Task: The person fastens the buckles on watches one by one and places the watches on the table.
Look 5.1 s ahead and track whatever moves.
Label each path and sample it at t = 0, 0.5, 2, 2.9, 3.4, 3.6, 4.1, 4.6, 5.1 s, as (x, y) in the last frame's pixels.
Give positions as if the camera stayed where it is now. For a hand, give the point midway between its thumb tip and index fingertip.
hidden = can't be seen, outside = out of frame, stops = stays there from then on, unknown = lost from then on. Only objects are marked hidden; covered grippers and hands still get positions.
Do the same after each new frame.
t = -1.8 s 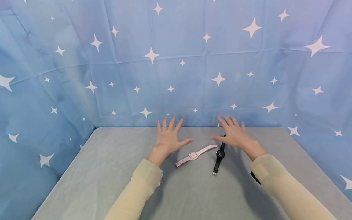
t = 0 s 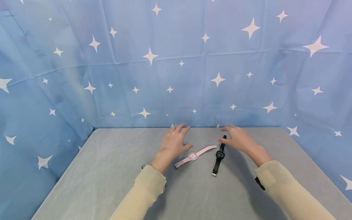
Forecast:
left hand: (196, 136) (201, 139) (210, 152) (217, 158) (219, 160) (220, 161) (222, 164) stops
right hand: (223, 135) (225, 138) (227, 144) (228, 146) (228, 145) (228, 144) (229, 142) (230, 141) (228, 143)

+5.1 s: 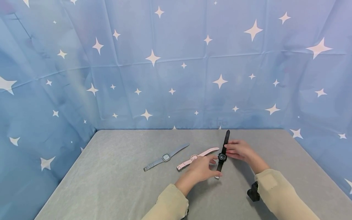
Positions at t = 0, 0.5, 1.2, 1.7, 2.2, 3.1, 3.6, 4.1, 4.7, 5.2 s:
black wristwatch: (223, 157) (222, 156) (222, 156) (222, 153) (220, 150) (212, 148) (209, 150) (208, 152) (209, 156) (210, 158)
left hand: (225, 166) (225, 167) (225, 168) (224, 169) (223, 168) (219, 163) (217, 158) (206, 149) (200, 145) (199, 144)
right hand: (231, 145) (229, 144) (229, 142) (229, 139) (228, 134) (223, 133) (219, 134) (222, 134) (221, 141) (220, 142)

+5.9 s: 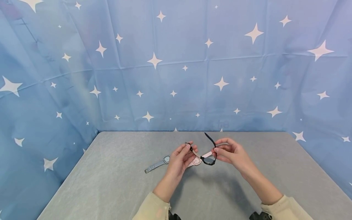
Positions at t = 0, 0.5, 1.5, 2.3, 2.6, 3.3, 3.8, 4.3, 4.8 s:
right hand: (220, 147) (218, 149) (218, 152) (218, 151) (218, 152) (212, 154) stops

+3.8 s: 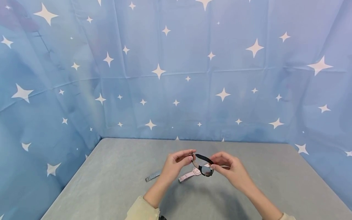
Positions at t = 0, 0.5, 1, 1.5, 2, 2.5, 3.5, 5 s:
left hand: (198, 155) (199, 156) (200, 156) (203, 158) (205, 160) (206, 162) (202, 165) (202, 167)
right hand: (214, 163) (214, 163) (215, 164) (216, 166) (216, 167) (216, 168) (207, 166) (208, 172)

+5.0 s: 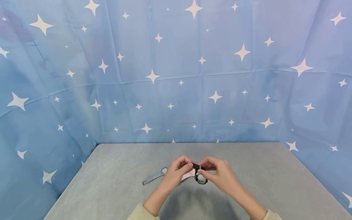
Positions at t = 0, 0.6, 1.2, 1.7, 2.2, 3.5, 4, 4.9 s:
left hand: (196, 167) (195, 166) (193, 165) (195, 166) (194, 167) (195, 167) (197, 169) (203, 174)
right hand: (202, 170) (204, 172) (205, 173) stops

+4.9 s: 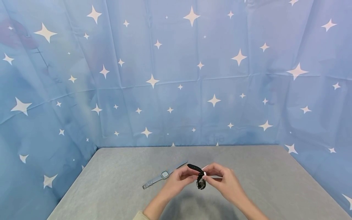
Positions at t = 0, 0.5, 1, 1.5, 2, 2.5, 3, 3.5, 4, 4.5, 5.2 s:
black wristwatch: (201, 182) (199, 185) (197, 188) (197, 191) (195, 191) (195, 191) (194, 191) (193, 191) (193, 193) (195, 192) (196, 190)

